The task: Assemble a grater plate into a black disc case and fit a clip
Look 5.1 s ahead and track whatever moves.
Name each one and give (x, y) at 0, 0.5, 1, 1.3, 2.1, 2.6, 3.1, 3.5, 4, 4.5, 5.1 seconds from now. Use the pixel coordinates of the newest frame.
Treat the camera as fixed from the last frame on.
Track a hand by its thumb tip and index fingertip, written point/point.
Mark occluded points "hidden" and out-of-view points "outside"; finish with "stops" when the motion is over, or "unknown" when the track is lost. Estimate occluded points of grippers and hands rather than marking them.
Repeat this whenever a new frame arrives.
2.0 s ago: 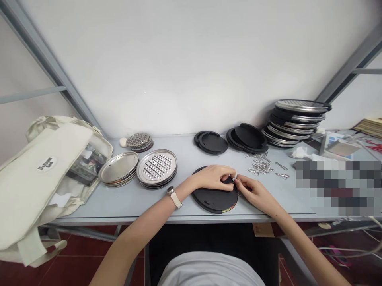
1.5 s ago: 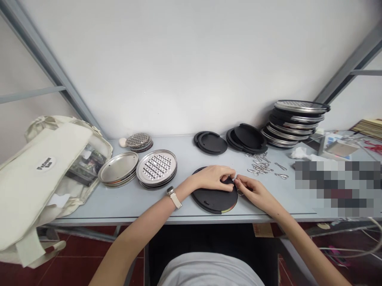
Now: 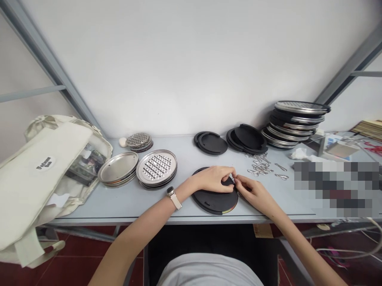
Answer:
right hand: (234, 182)/(235, 189) (234, 183)/(234, 189) (235, 183)/(242, 192) (234, 182)/(241, 192) (235, 181)/(243, 192) (235, 181)/(244, 191) (236, 181)/(246, 191) (235, 183)/(243, 191) stops

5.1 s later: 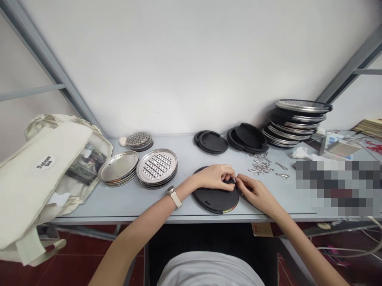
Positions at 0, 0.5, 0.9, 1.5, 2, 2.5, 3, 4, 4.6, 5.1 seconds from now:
left hand: (233, 188)/(232, 184) (232, 188)/(231, 183) (232, 189)/(232, 181) (233, 189)/(232, 181) (233, 187)/(232, 182) (234, 188)/(233, 182) (233, 187)/(232, 183) (232, 185)/(235, 176) (233, 188)/(235, 180) (232, 188)/(234, 182)

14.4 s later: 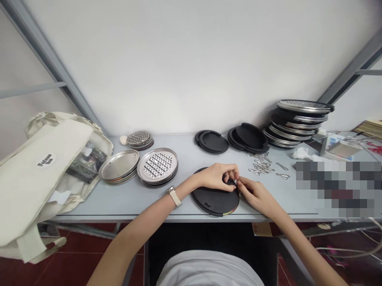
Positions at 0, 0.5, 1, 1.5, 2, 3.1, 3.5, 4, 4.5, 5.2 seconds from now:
small metal clip: (235, 181) (236, 181) (234, 178) (236, 177) (235, 181) (238, 181) (240, 174) (240, 173) (237, 178) (238, 179)
left hand: (233, 189)/(238, 181) (232, 186)/(237, 181) (234, 190)/(238, 178) (234, 189)/(240, 178) (235, 188)/(241, 172) (233, 186)/(242, 172) (234, 187)/(241, 172) (237, 188)/(228, 184) stops
right hand: (236, 183)/(238, 191) (236, 183)/(239, 192) (236, 182)/(236, 189) (236, 182)/(240, 192) (236, 182)/(243, 192) (239, 181)/(247, 191) (240, 176)/(244, 185) (244, 175)/(244, 181) (238, 179)/(234, 178) (237, 184)/(236, 181)

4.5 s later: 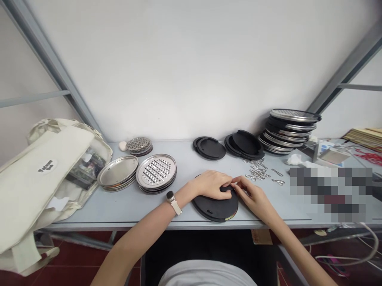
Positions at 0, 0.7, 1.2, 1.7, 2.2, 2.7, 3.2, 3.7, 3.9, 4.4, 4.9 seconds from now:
right hand: (234, 185)/(231, 184) (234, 190)/(233, 187) (233, 190)/(233, 188) (233, 189)/(232, 186) (233, 189)/(234, 187) (234, 190)/(234, 188) (235, 185)/(231, 184) (234, 186)/(234, 187) (234, 186)/(235, 188) (234, 186)/(235, 188) (234, 185)/(237, 190)

